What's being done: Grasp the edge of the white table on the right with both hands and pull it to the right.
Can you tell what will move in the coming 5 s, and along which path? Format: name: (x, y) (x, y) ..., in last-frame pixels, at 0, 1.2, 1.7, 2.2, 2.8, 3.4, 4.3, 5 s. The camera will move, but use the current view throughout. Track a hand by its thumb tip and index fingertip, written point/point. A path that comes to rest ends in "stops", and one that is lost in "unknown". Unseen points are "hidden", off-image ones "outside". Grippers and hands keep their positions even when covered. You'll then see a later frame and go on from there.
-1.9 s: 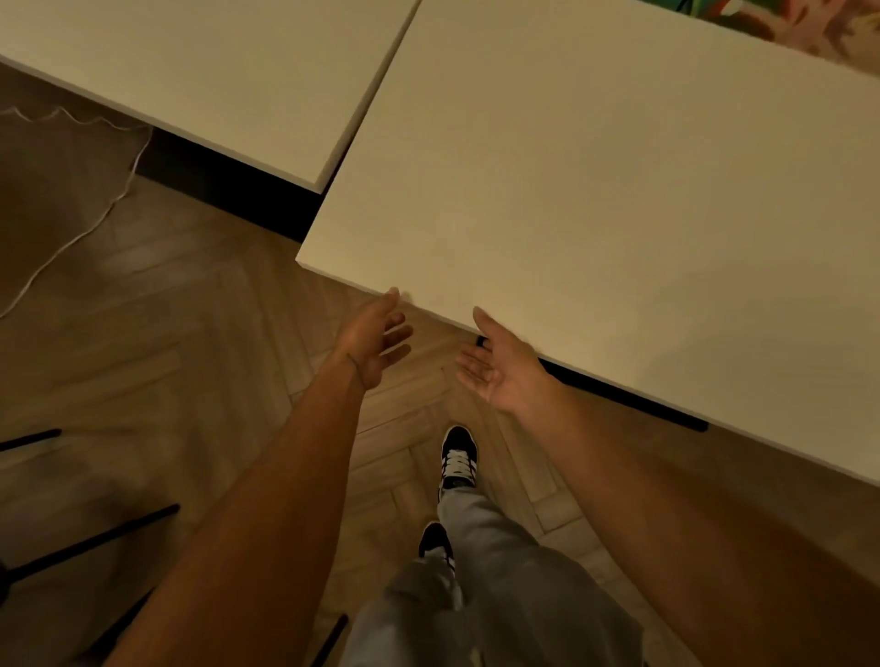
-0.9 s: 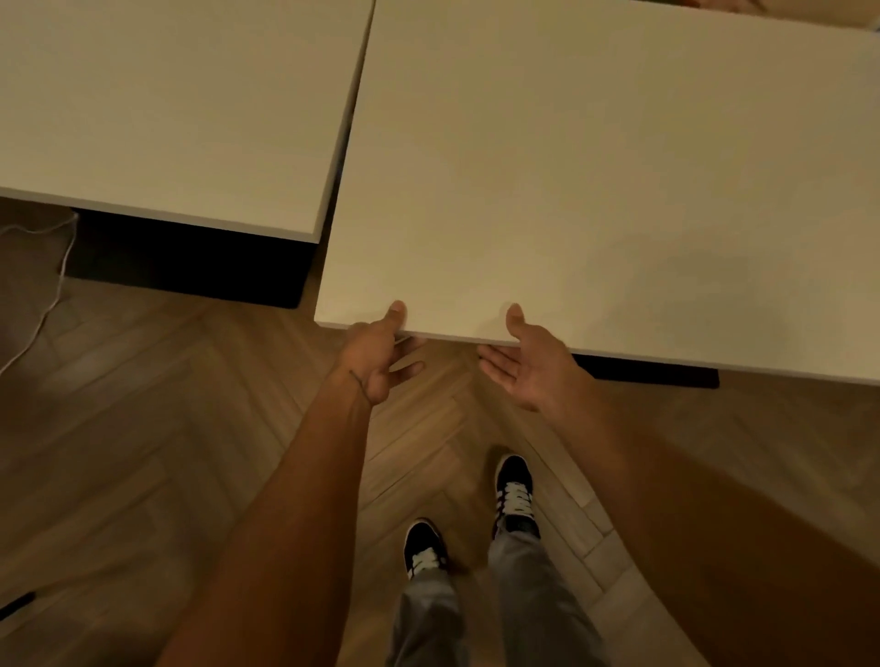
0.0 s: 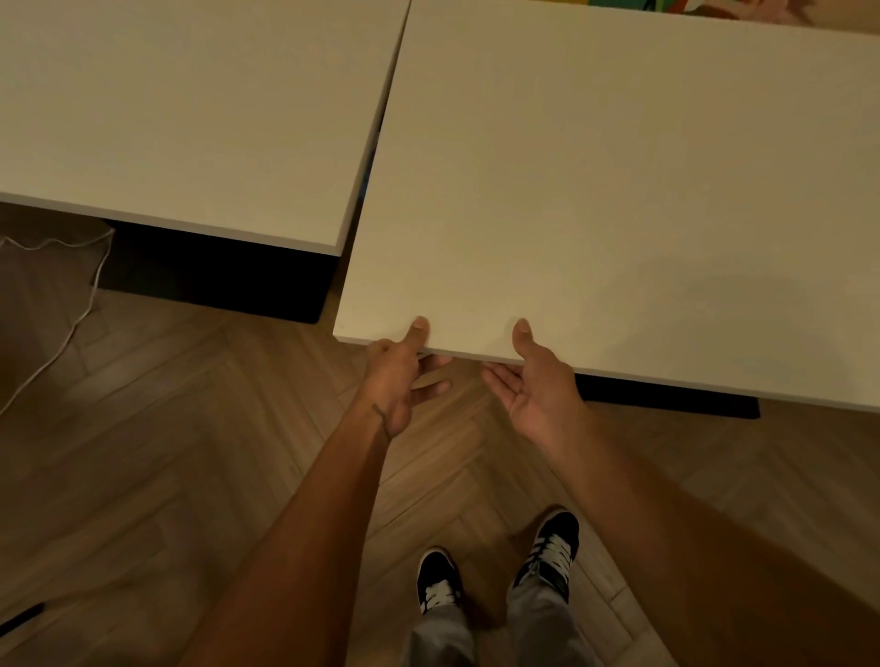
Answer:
white rectangular table with black base: (694, 186) (691, 178) (692, 178) (685, 175) (728, 183) (800, 192) (772, 191) (802, 193)
left hand: (420, 316)/(412, 333) (416, 293)/(415, 306) (409, 291)/(417, 301) (388, 282)/(410, 298) (391, 283)/(417, 295) (552, 301)/(552, 319) (549, 300)/(521, 316) (548, 296)/(525, 309)
right hand: (509, 320)/(501, 339) (502, 298)/(495, 316) (488, 297)/(482, 316) (473, 303)/(470, 318) (485, 305)/(485, 320) (628, 317)/(625, 340) (627, 316)/(620, 335) (635, 321)/(623, 340)

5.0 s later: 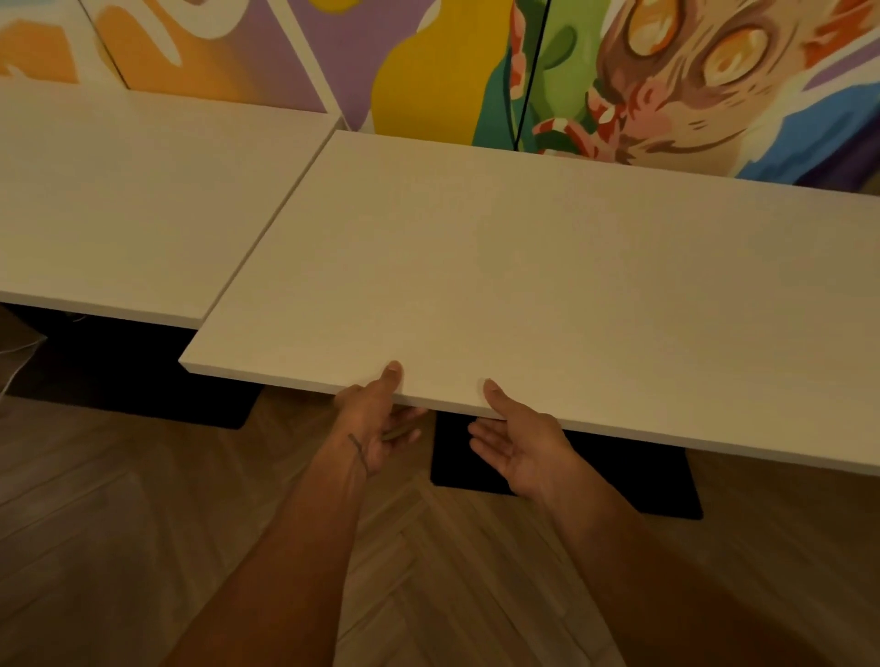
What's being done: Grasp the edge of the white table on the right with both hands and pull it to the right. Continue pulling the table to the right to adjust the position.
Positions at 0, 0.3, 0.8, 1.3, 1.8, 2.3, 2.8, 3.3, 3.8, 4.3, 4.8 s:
white rectangular table with black base: (626, 275) (638, 274) (655, 274) (659, 279) (669, 279) (662, 273) (680, 269) (708, 272) (717, 276) (746, 290) (746, 289)
left hand: (403, 361)/(392, 379) (460, 370)/(452, 383) (472, 370)/(445, 389) (523, 383)/(505, 395) (520, 375)/(496, 391) (523, 375)/(490, 392) (524, 375)/(505, 387) (659, 406)/(651, 429) (675, 400)/(630, 413) (675, 402)/(625, 412) (669, 400)/(620, 412)
right hand: (481, 381)/(483, 406) (578, 391)/(585, 409) (607, 387)/(606, 409) (607, 387)/(604, 413) (604, 383)/(600, 409) (602, 384)/(598, 409) (605, 381)/(598, 408) (752, 430)/(732, 449) (787, 416)/(785, 436) (781, 416)/(762, 430) (778, 416)/(762, 433)

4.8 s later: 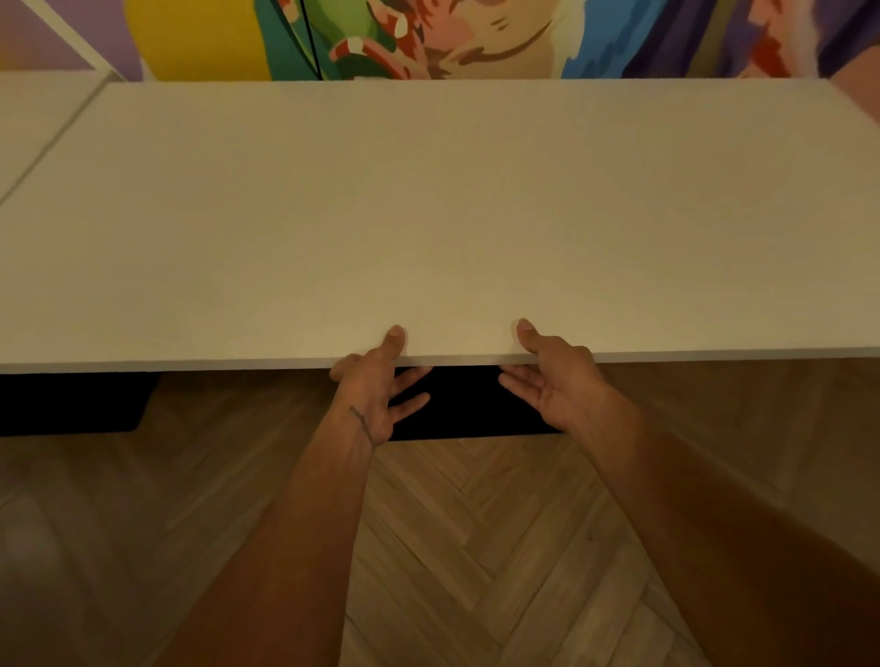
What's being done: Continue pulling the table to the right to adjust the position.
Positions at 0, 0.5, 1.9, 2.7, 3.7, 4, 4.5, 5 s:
white rectangular table with black base: (467, 199) (469, 204) (473, 201) (485, 203) (500, 197) (499, 197) (505, 190) (501, 187)
left hand: (407, 328)/(388, 349) (407, 327)/(389, 345) (409, 324)/(388, 340) (506, 318)/(492, 333) (509, 319)/(472, 337) (511, 319)/(472, 338) (514, 316)/(477, 334) (515, 314)/(481, 334)
right hand: (510, 325)/(516, 344) (509, 325)/(518, 344) (508, 322)/(518, 342) (566, 318)/(570, 336) (570, 312)/(570, 331) (571, 315)/(573, 331) (573, 309)/(575, 328) (575, 306)/(577, 327)

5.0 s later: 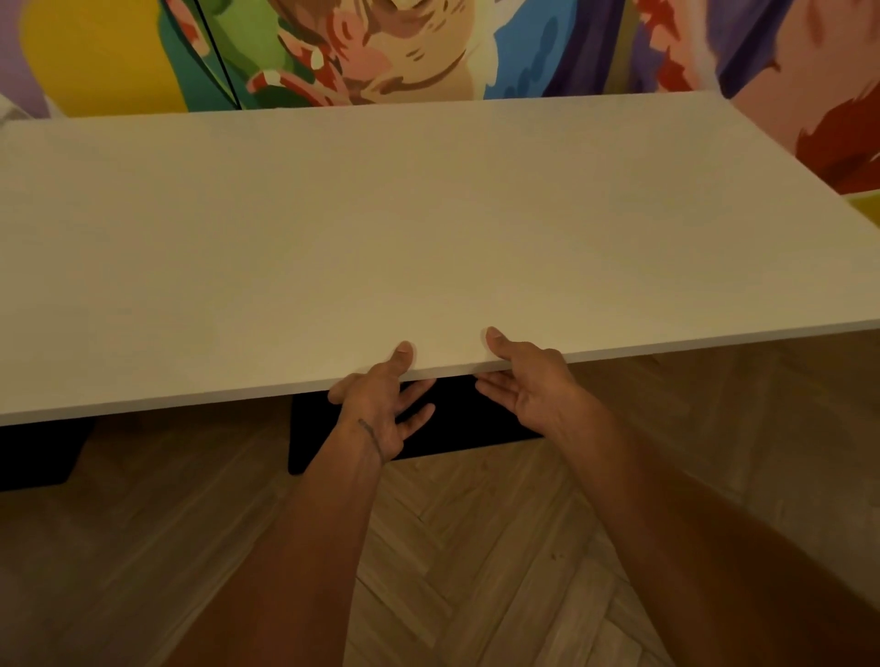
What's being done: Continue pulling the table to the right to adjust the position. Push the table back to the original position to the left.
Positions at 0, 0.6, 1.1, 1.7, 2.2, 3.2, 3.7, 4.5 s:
white rectangular table with black base: (396, 216) (392, 218) (397, 210) (396, 198) (426, 194) (491, 213) (490, 212) (506, 209)
left hand: (418, 344)/(394, 364) (418, 344)/(397, 362) (421, 343)/(398, 360) (417, 342)/(413, 361) (559, 312)/(512, 355) (559, 321)/(486, 354) (559, 321)/(490, 355) (554, 316)/(514, 349)
right hand: (479, 332)/(490, 351) (480, 332)/(491, 350) (480, 328)/(495, 351) (499, 334)/(502, 359) (637, 311)/(644, 329) (639, 315)/(636, 327) (639, 312)/(639, 327) (636, 305)/(631, 330)

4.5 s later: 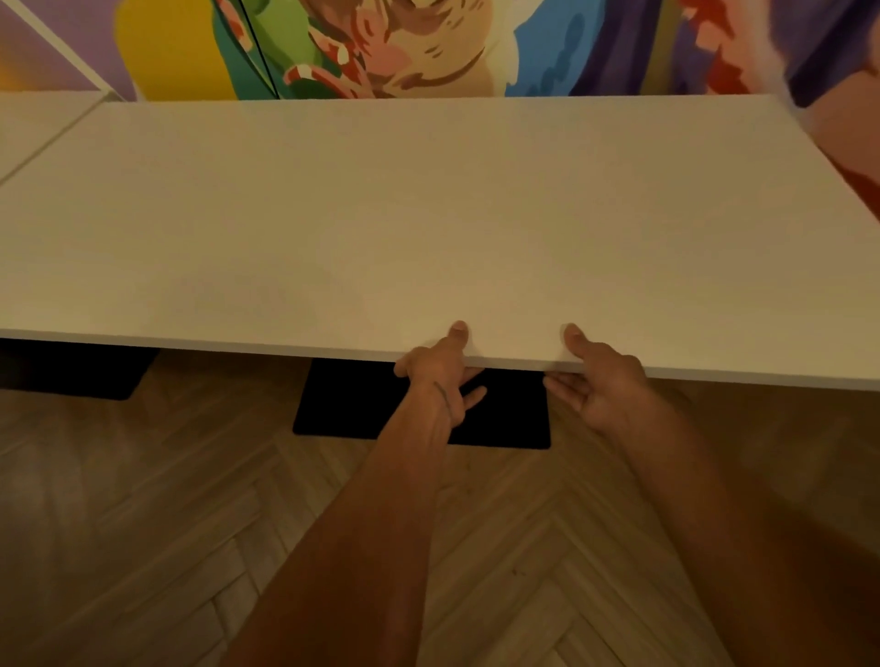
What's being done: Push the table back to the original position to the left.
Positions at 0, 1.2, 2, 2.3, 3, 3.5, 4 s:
white rectangular table with black base: (440, 209) (449, 208) (459, 208) (461, 206) (447, 208) (382, 204) (337, 189)
left hand: (466, 321)/(438, 349) (533, 330)/(509, 346) (536, 331)/(517, 345) (536, 331)/(516, 343) (537, 328)/(534, 350) (374, 340)/(389, 356) (268, 308)/(288, 323)
right hand: (557, 323)/(560, 350) (579, 336)/(589, 356) (581, 330)/(580, 350) (581, 330)/(580, 349) (583, 330)/(583, 349) (435, 351)/(438, 369) (354, 315)/(373, 345)

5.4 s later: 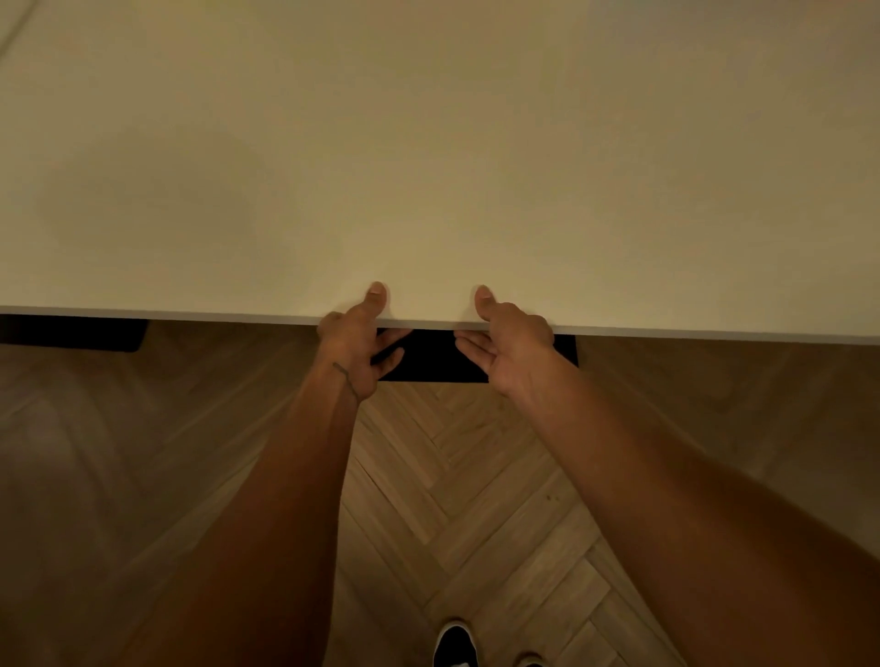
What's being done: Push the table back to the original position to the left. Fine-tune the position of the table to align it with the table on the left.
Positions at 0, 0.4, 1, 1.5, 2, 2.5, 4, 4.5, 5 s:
white rectangular table with black base: (461, 117) (463, 139) (457, 95) (392, 35) outside outside (163, 11) outside (38, 15)
left hand: (386, 283)/(376, 303) (382, 284)/(378, 306) (383, 283)/(379, 309) (380, 283)/(375, 321) (252, 304)/(276, 325) (186, 291)/(221, 318) (198, 278)/(216, 301) (132, 274)/(156, 290) (121, 273)/(147, 292)
right hand: (466, 290)/(487, 316) (466, 294)/(487, 318) (463, 298)/(484, 324) (469, 295)/(476, 320) (426, 291)/(433, 332) (283, 289)/(302, 311) (292, 280)/(290, 306) (234, 274)/(247, 304) (189, 277)/(210, 305)

